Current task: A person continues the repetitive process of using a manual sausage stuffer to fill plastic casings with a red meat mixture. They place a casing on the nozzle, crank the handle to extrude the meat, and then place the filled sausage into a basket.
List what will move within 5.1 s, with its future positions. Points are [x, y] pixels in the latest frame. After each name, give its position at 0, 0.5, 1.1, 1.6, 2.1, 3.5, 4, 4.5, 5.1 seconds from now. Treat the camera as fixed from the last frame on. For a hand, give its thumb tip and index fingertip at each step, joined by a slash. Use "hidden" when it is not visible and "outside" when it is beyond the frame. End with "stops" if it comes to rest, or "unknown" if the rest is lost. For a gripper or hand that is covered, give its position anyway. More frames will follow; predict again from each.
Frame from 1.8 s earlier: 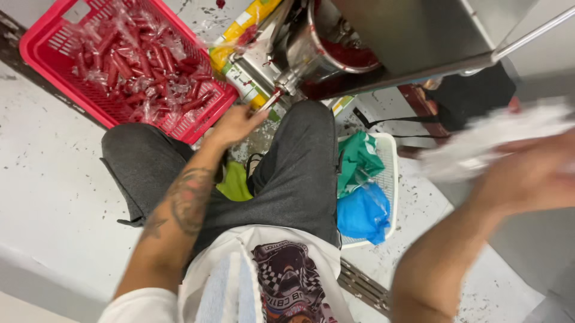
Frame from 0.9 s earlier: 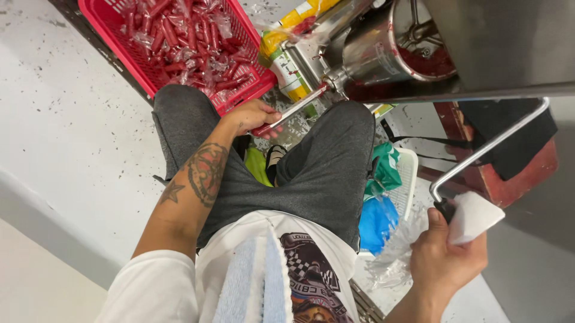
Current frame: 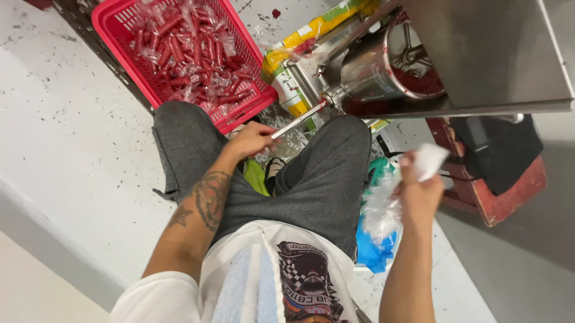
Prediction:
bundle of clear plastic casings: [399, 190] [333, 194] [340, 196] [307, 193] [342, 197] [463, 251] [494, 247] [531, 243] [360, 211]
metal crank handle with black grip: [490, 121] [490, 121] [490, 121] hidden hidden [508, 173] [529, 151] [553, 126] [475, 120]
plastic sausage casing: hidden hidden [299, 167] [283, 160] [249, 132] [277, 135] [266, 143] [263, 144] hidden
left hand: [275, 139]/[278, 139] [330, 166]/[319, 158] [294, 140]/[291, 141] [282, 140]/[270, 146] [247, 142]/[247, 138] [290, 127]/[292, 132] [285, 133]/[283, 135] [279, 138]/[279, 139] [219, 102]/[218, 79]
right hand: [402, 158]/[403, 162] [308, 176]/[321, 164] [340, 159]/[339, 169] [283, 174]/[294, 168] [339, 165]/[347, 167] [494, 244]/[468, 249] unknown

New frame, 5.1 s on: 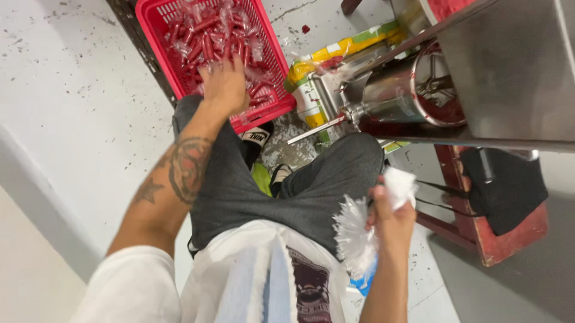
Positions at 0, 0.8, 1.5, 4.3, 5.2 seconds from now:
bundle of clear plastic casings: [368, 223] [336, 203] [352, 201] [470, 262] [346, 201]
metal crank handle with black grip: [499, 154] [499, 154] [499, 154] [515, 197] [492, 159]
plastic sausage casing: hidden hidden [274, 138] [284, 144] hidden
left hand: [247, 98]/[249, 77] [335, 163]/[338, 161] [272, 147]/[273, 136] [297, 143]/[301, 145] [342, 164]/[332, 158]
right hand: [380, 185]/[378, 178] [333, 171]/[336, 177] [372, 169]/[361, 179] [462, 237]/[460, 242] [337, 175]/[343, 172]

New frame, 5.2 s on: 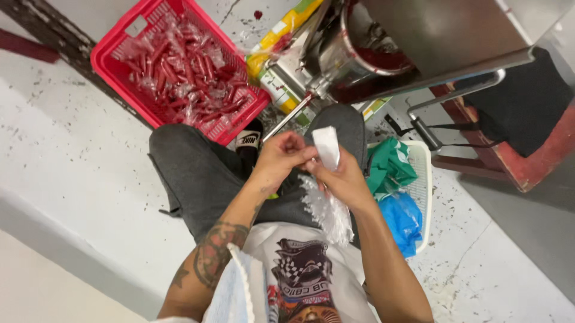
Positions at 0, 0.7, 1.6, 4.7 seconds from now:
bundle of clear plastic casings: [328, 187] [321, 189] [309, 192] hidden
plastic sausage casing: hidden [300, 164] [295, 167] [253, 151]
left hand: [314, 151]/[304, 148] [300, 149]/[303, 151] [298, 154]/[299, 147] [261, 138]/[262, 135]
right hand: [308, 165]/[314, 160] [300, 169]/[311, 159] [290, 170]/[300, 167] unknown

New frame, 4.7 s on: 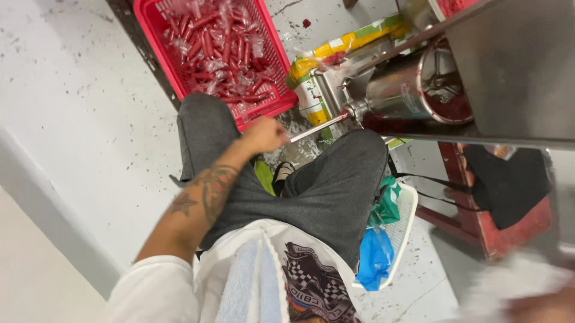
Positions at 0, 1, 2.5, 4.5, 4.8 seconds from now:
bundle of clear plastic casings: hidden [338, 200] [318, 193] hidden [410, 222]
metal crank handle with black grip: [481, 158] [481, 158] [481, 158] hidden [479, 170]
plastic sausage casing: hidden hidden [310, 155] [319, 120] [287, 142]
left hand: [282, 134]/[283, 132] [335, 166]/[331, 154] [316, 144]/[317, 140] [319, 132]/[313, 131] [307, 134]/[303, 138]

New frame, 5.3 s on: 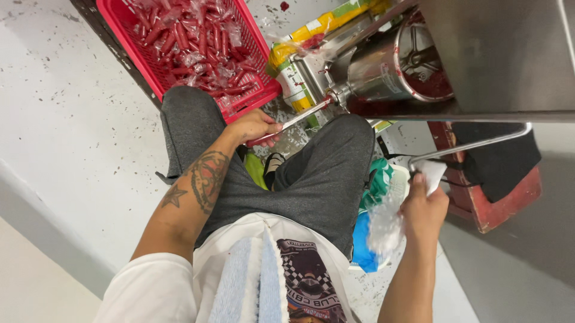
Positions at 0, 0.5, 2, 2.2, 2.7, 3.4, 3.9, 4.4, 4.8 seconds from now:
bundle of clear plastic casings: [400, 208] [351, 209] [339, 192] [339, 191] [341, 193] [444, 168] [442, 250] [480, 261] [392, 207]
metal crank handle with black grip: [467, 146] [525, 125] [525, 125] [525, 125] [525, 125] [483, 138] [495, 173] [524, 183] [467, 145]
plastic sausage casing: hidden hidden [266, 149] [260, 134] [266, 133] [274, 130] [274, 134] [263, 138] [260, 142]
left hand: [284, 128]/[281, 132] [265, 126]/[266, 124] [269, 131]/[256, 129] [262, 136]/[256, 128] [272, 138]/[269, 135] [290, 125]/[283, 126] [294, 124]/[291, 129] [282, 129]/[278, 134] [277, 134]/[280, 137]
right hand: [421, 177]/[411, 183] [360, 163]/[351, 163] [345, 157]/[348, 167] [345, 158]/[350, 167] [350, 157]/[354, 167] [478, 137]/[479, 138] [457, 231]/[472, 226] [515, 250]/[527, 235] [401, 183]/[425, 175]

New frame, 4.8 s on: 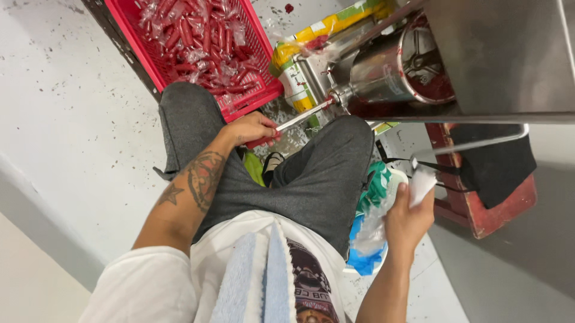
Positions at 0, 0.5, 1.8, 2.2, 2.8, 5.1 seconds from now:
bundle of clear plastic casings: [391, 208] [321, 190] [305, 193] [319, 194] [329, 199] [504, 261]
metal crank handle with black grip: [465, 147] [480, 125] [480, 125] [480, 125] [480, 125] [543, 179]
plastic sausage casing: hidden hidden [300, 156] [282, 159] [261, 131] [261, 136]
left hand: [278, 134]/[281, 137] [323, 156]/[312, 146] [309, 136]/[307, 139] [286, 128]/[270, 128] [260, 132]/[263, 126] [277, 134]/[282, 134]
right hand: [400, 184]/[424, 177] [303, 166]/[311, 156] [291, 171]/[304, 163] [313, 169]/[321, 169] [332, 169]/[339, 171] [537, 256]/[539, 246]

